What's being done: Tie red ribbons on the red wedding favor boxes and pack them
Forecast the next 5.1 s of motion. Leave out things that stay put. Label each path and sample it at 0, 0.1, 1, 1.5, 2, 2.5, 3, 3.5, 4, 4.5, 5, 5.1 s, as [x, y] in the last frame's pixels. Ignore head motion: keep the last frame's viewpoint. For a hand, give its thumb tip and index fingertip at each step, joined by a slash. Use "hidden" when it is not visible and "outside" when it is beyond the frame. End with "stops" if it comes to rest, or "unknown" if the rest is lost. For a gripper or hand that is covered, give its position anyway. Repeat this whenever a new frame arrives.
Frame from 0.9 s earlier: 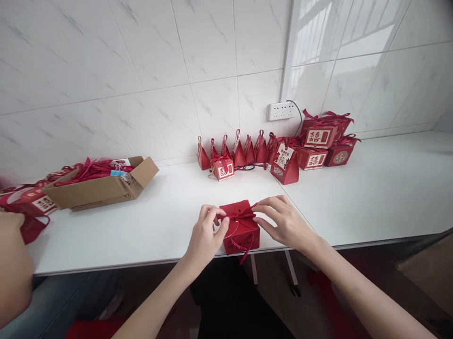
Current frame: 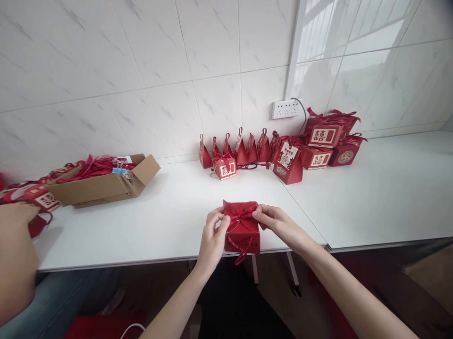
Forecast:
left hand: [227, 216]/[230, 226] [226, 216]/[230, 226] [216, 210]/[218, 209] [227, 192]/[227, 194] [221, 210]/[215, 217] [230, 202]/[227, 203] [235, 230]/[229, 226] [230, 227]/[229, 235] [228, 227]/[227, 236] [232, 224]/[228, 237] [233, 225]/[231, 238] [235, 225]/[233, 238]
right hand: [250, 211]/[261, 223] [253, 210]/[261, 221] [264, 198]/[264, 211] [247, 189]/[251, 197] [249, 192]/[251, 193] [238, 200]/[240, 199] [226, 212]/[234, 215] [225, 210]/[229, 217] [228, 200]/[231, 206] [254, 222]/[275, 241] [254, 225]/[262, 234] [255, 221]/[262, 235]

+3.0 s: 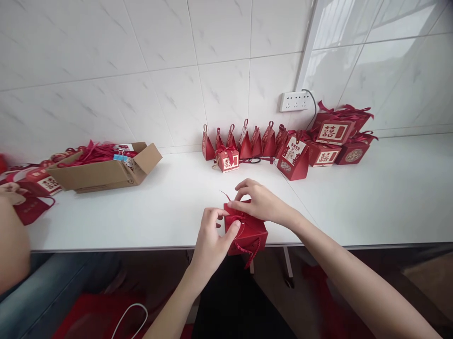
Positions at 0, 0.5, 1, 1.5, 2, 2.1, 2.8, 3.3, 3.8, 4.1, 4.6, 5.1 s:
red wedding favor box with ribbon: [245, 230] [246, 231] [245, 231] [247, 230] [247, 230] [249, 231] [253, 231] [252, 229] [258, 234] [257, 232] [260, 233] [259, 222]
left hand: [237, 223]/[231, 220] [232, 220]/[230, 228] [230, 220]/[228, 228] [234, 218]/[230, 230] [235, 218]/[233, 231] [237, 219]/[234, 231] [236, 223]/[231, 236] [229, 221]/[222, 210] [204, 213]/[219, 205] [237, 227]/[242, 203] [249, 241]/[232, 205] [226, 199]/[227, 198]
right hand: [229, 205]/[236, 209] [227, 203]/[231, 210] [231, 193]/[233, 199] [257, 217]/[277, 237] [257, 220]/[265, 229] [258, 216]/[264, 229] [265, 207]/[273, 223] [274, 223]/[283, 208] [269, 261]/[271, 205] [271, 254]/[268, 202] [277, 247]/[262, 200] [302, 207]/[290, 214]

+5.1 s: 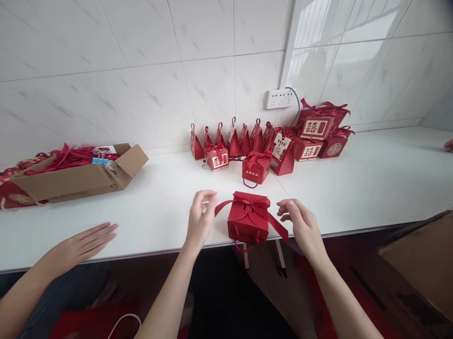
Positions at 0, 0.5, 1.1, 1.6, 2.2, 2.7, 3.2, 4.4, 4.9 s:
red wedding favor box with ribbon: [248, 218] [248, 220] [247, 230] [245, 233] [244, 233] [269, 230] hidden hidden hidden
left hand: [215, 199]/[216, 197] [234, 201]/[225, 220] [252, 257]/[260, 279] [212, 236]/[212, 253] [222, 220]/[217, 239] [218, 218]/[225, 233] [387, 235]/[392, 231] outside outside
right hand: [288, 201]/[278, 209] [260, 196]/[277, 213] [253, 198]/[262, 213] [252, 201]/[262, 216] [262, 207]/[266, 223] [276, 253]/[295, 195] unknown

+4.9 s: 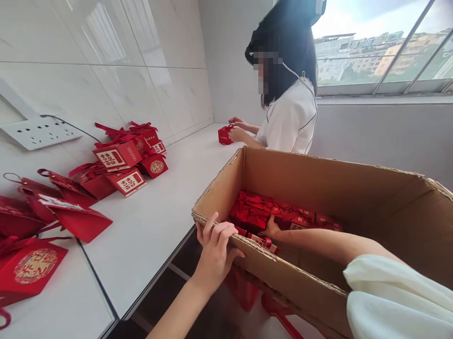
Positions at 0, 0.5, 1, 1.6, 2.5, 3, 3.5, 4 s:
red favor box with gold emblem and ribbon: [28, 268] [28, 268] [28, 268] [28, 268] outside outside outside outside
left hand: [240, 245]/[236, 232] [241, 275]/[237, 236] outside outside outside outside outside outside

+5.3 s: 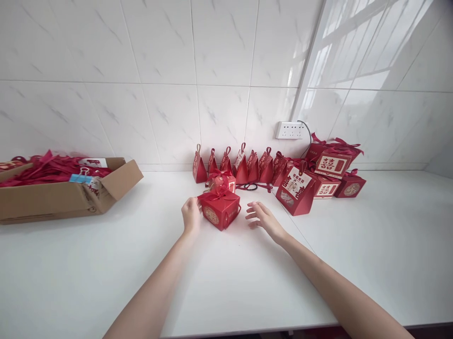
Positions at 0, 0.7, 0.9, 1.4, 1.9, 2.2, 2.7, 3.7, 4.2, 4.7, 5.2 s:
red favor box with gold emblem and ribbon: [221, 209] [233, 226] [233, 222] [232, 222] [231, 222] [231, 223] [232, 223] [240, 234] [236, 231] stops
left hand: [197, 199]/[197, 203] [206, 197]/[206, 205] [202, 197]/[203, 205] [175, 197]/[175, 205] [159, 200]/[158, 205] [160, 198]/[159, 205] [167, 196]/[160, 196] [228, 216]/[223, 220] [226, 219]/[223, 220] [225, 216]/[220, 219] [225, 214]/[214, 219]
right hand: [251, 200]/[247, 208] [253, 202]/[260, 216] [259, 204]/[266, 213] [289, 196]/[295, 204] [304, 194]/[309, 204] [309, 191]/[314, 203] [322, 184]/[313, 202] unknown

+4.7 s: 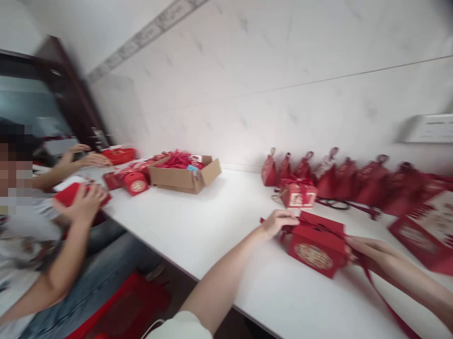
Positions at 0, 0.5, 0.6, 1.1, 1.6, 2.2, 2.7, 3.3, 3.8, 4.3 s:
red favor box with gold emblem and ribbon: [319, 245] [315, 242] [320, 243] [320, 243] [321, 243] [319, 241] [317, 241] [320, 244] [349, 268] [354, 270]
left hand: [302, 224]/[294, 225] [301, 222]/[287, 224] [303, 223]/[290, 228] [310, 222]/[290, 225] [304, 217]/[290, 226] [301, 216]/[286, 223] [299, 216]/[283, 222] [302, 222]/[287, 226] [323, 243]/[302, 245] [349, 241]/[337, 238]
right hand: [345, 244]/[351, 252] [348, 228]/[347, 249] [347, 228]/[350, 249] [339, 234]/[331, 233] [339, 231]/[333, 232] [351, 229]/[341, 240] [347, 236]/[355, 251] [357, 236]/[365, 254] [343, 229]/[344, 247] [344, 237]/[338, 231]

